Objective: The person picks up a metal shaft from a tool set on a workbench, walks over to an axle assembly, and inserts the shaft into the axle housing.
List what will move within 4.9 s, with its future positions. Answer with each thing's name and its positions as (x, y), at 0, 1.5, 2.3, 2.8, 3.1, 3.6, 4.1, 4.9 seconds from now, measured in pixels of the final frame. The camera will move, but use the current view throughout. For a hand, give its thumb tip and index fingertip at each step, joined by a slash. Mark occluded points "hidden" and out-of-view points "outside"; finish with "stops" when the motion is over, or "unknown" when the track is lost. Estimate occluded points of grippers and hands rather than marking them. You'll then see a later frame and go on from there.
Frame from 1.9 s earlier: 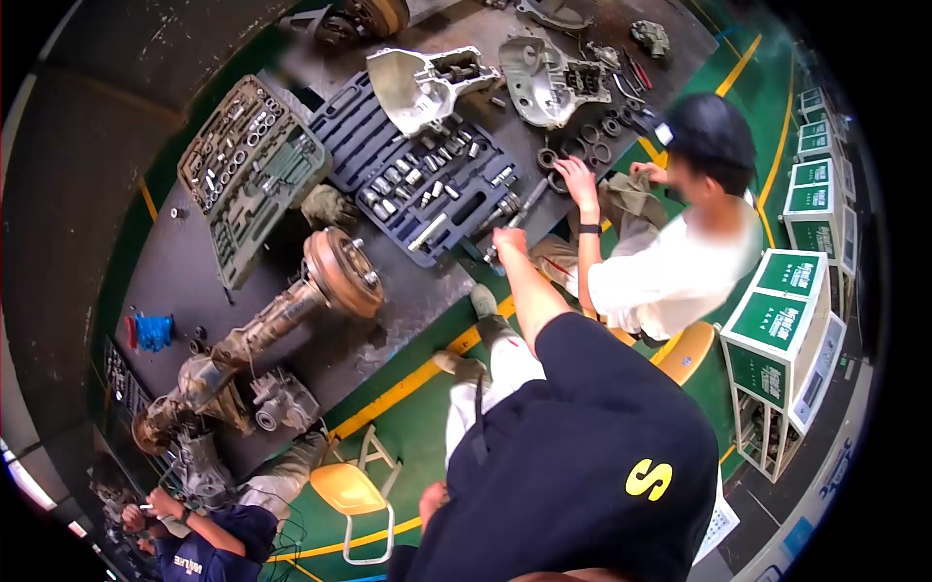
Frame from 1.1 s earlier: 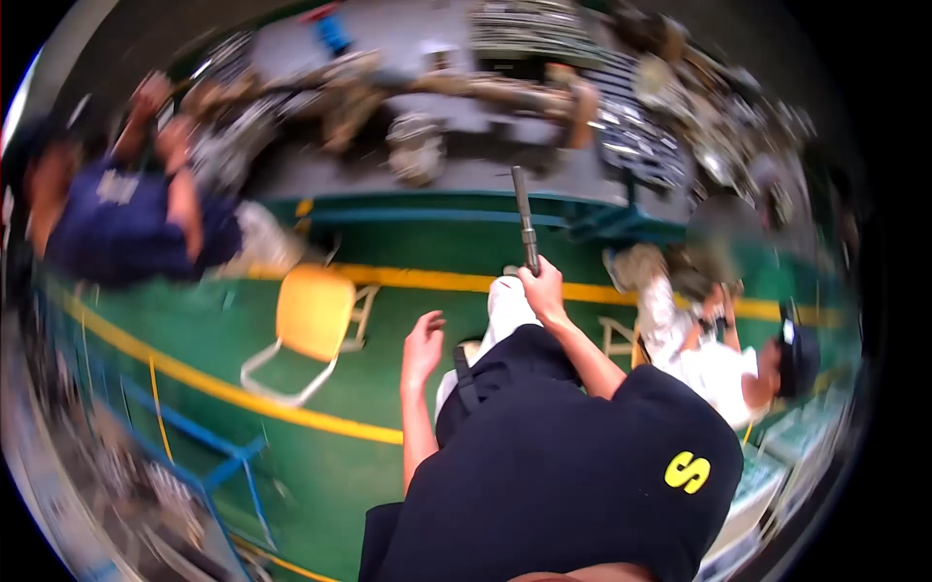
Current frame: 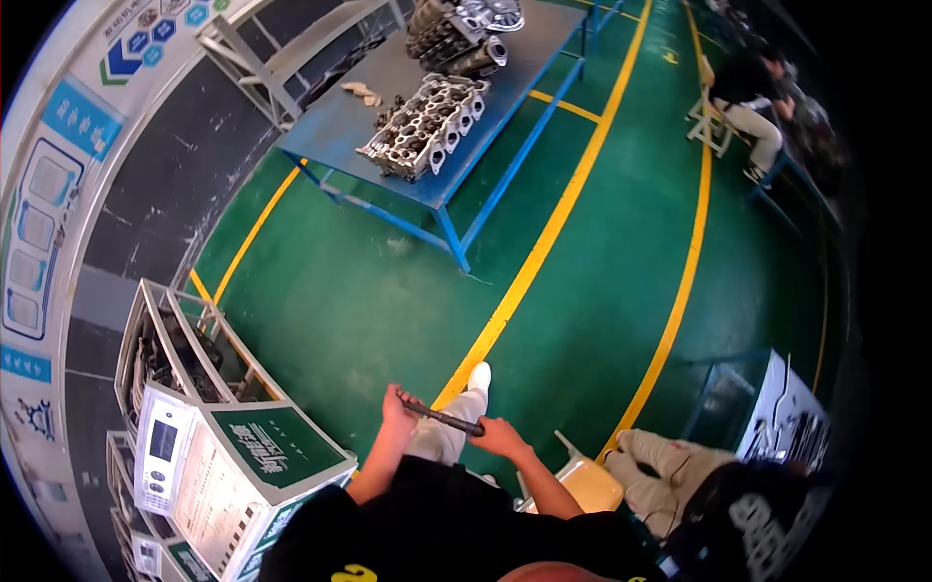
dark steel splined shaft: (443, 418) (602, 25) (625, 5) (666, 4) (683, 12) (699, 9) (735, 37) (753, 53)
left hand: (397, 379)/(398, 391) (593, 3)/(590, 4) outside outside (681, 4)/(680, 4) (699, 4)/(698, 5) (728, 16)/(730, 19) (698, 17)/(697, 18)
right hand: (472, 439)/(482, 432) (611, 45)/(616, 47) (640, 6)/(641, 11) (675, 9)/(671, 9) (687, 18)/(683, 19) (701, 12)/(702, 17) (732, 35)/(733, 37) (753, 52)/(754, 53)

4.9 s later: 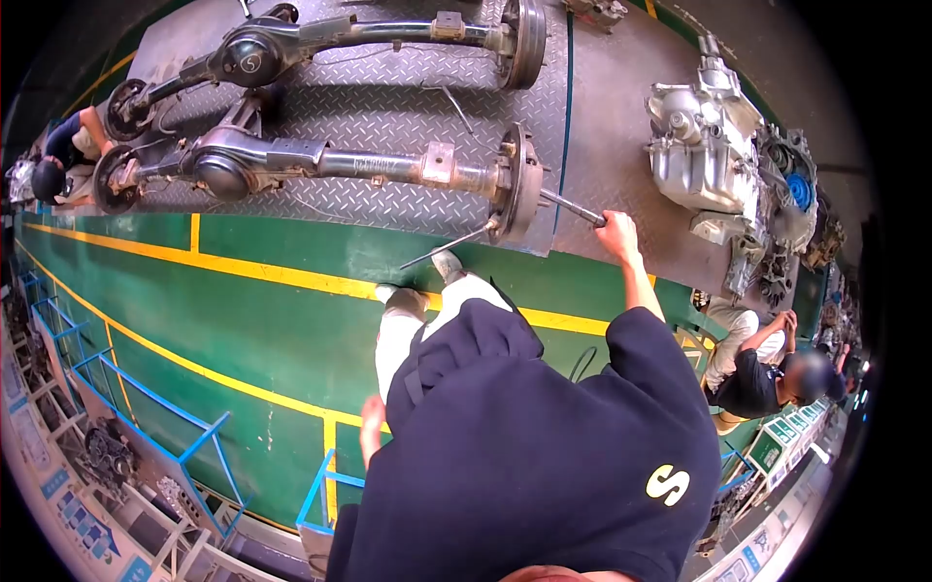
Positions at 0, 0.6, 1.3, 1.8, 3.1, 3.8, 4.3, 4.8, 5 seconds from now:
left hand: (377, 398)/(376, 396) (391, 387)/(388, 384) (506, 416)/(502, 413) (497, 394)/(494, 392) (519, 152)/(507, 166) (523, 155)/(515, 167) stops
right hand: (604, 224)/(606, 223) (618, 224)/(619, 222) (619, 238)/(616, 232) (610, 229)/(609, 227) (607, 241)/(606, 238) (621, 229)/(624, 227) (619, 228)/(621, 224) (604, 225)/(606, 221) (603, 229)/(607, 226)

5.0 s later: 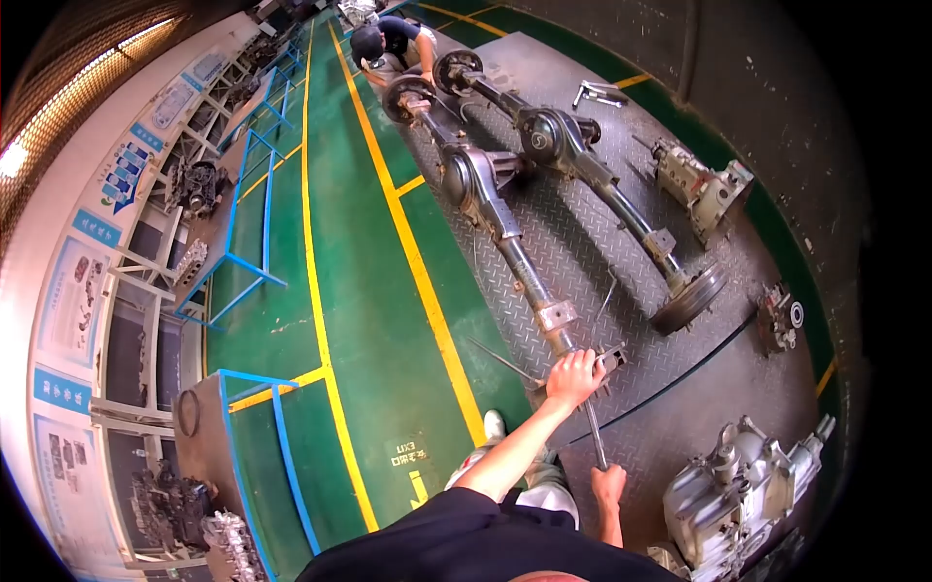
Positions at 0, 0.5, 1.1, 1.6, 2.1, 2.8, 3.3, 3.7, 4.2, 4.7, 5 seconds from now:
dark steel splined shaft: (596, 436) (590, 469) (501, 330) (441, 245) (363, 120) (370, 85) (381, 83) (381, 82) (396, 98) stops
left hand: (598, 360)/(588, 362) (535, 361)/(533, 343) (354, 315)/(350, 314) (324, 309)/(327, 314) (312, 289)/(317, 295) (299, 195)/(302, 199) (302, 163)/(304, 166) (302, 172)/(304, 176) (309, 168)/(312, 173) (308, 161)/(310, 166) (310, 158)/(312, 162)
right hand: (597, 473)/(603, 475) (593, 491)/(601, 495) (498, 403)/(508, 409) (439, 253)/(447, 260) (361, 125)/(361, 129) (369, 89)/(368, 91) (379, 86)/(378, 88) (379, 85)/(378, 87) (390, 103)/(389, 106) (387, 100)/(385, 104) (389, 105)/(390, 112)

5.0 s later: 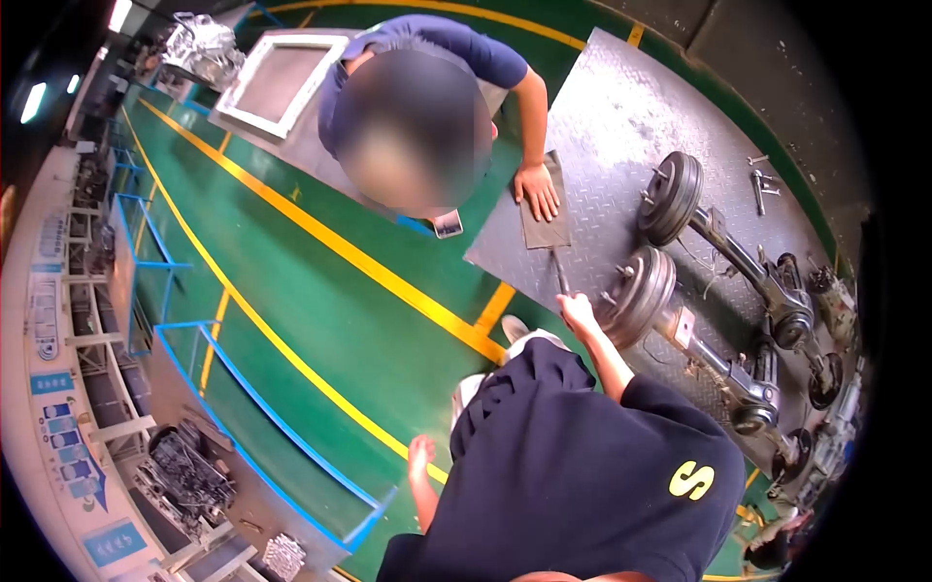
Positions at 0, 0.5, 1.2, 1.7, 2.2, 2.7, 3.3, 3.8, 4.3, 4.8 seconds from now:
dark steel splined shaft: (562, 281) (546, 291) (534, 277) (541, 281) (542, 281) (544, 284) (543, 291) (552, 287) (508, 280) (572, 323)
left hand: (423, 439)/(424, 435) (435, 426)/(438, 423) (456, 456)/(455, 448) (433, 419)/(435, 415) (448, 441)/(451, 438) (440, 428)/(441, 426) (443, 432)/(446, 430) (443, 437)/(446, 434) (439, 434)/(441, 431) (439, 444)/(439, 444)
right hand: (558, 298)/(564, 309) (548, 312)/(558, 313) (538, 297)/(551, 297) (547, 305)/(556, 310) (552, 311)/(557, 315) (555, 314)/(562, 322) (549, 322)/(553, 329) (564, 317)/(569, 316) (531, 288)/(534, 284) (588, 355)/(592, 352)

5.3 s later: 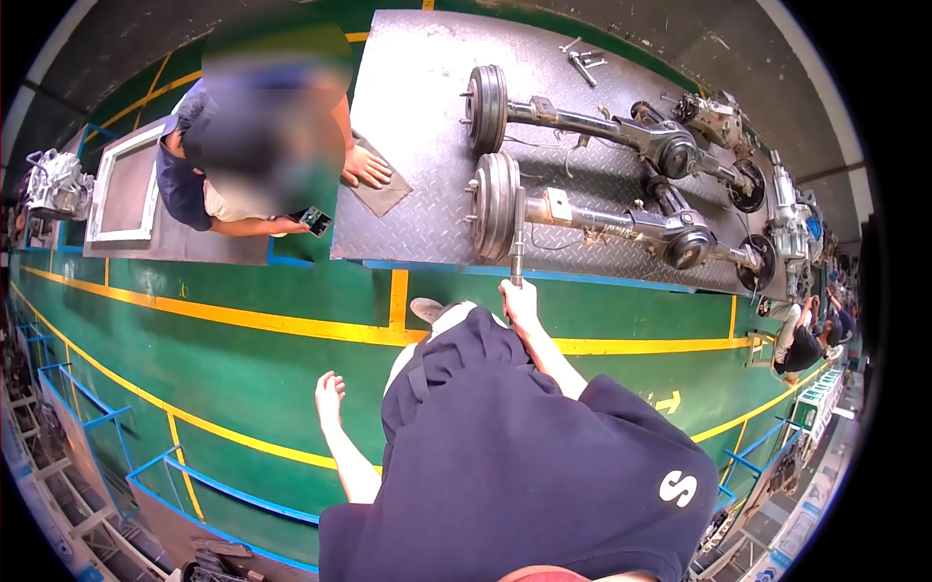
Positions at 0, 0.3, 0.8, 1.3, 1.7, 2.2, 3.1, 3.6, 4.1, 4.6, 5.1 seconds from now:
dark steel splined shaft: (517, 250) (524, 247) (530, 271) (586, 307) (601, 249) (617, 215) (603, 236) (572, 251) (562, 249) stops
left hand: (331, 379)/(333, 373) (377, 429)/(380, 426) (390, 445)/(393, 443) (387, 347)/(387, 343) (487, 224)/(467, 212) (502, 183)/(477, 180) (506, 183)/(486, 175) stops
right hand: (503, 284)/(505, 292) (514, 284)/(518, 293) (516, 289)/(522, 299) (578, 333)/(580, 336) (613, 285)/(616, 289) (631, 220)/(637, 225) (580, 252)/(586, 259) (553, 268)/(559, 273) (551, 261)/(556, 266) stops

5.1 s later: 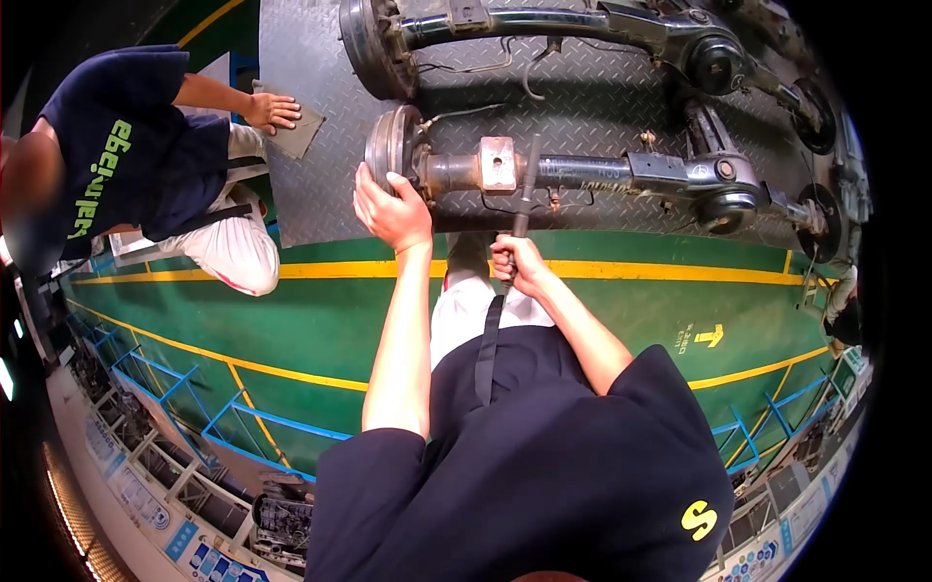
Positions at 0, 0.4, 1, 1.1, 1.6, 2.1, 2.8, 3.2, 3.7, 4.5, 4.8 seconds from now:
dark steel splined shaft: (521, 215) (521, 220) (519, 224) (518, 224) (524, 218) (499, 213) (505, 230) (511, 245) (512, 228) (494, 197) (494, 195)
right hand: (500, 241)/(512, 249) (501, 249)/(513, 255) (500, 240)/(506, 246) (499, 240)/(505, 246) (499, 243)/(516, 255) (491, 256)/(494, 266) (490, 267)/(496, 276) (497, 289)/(506, 293) (509, 278)/(490, 275) (486, 225)/(488, 239) (489, 230)/(492, 242)

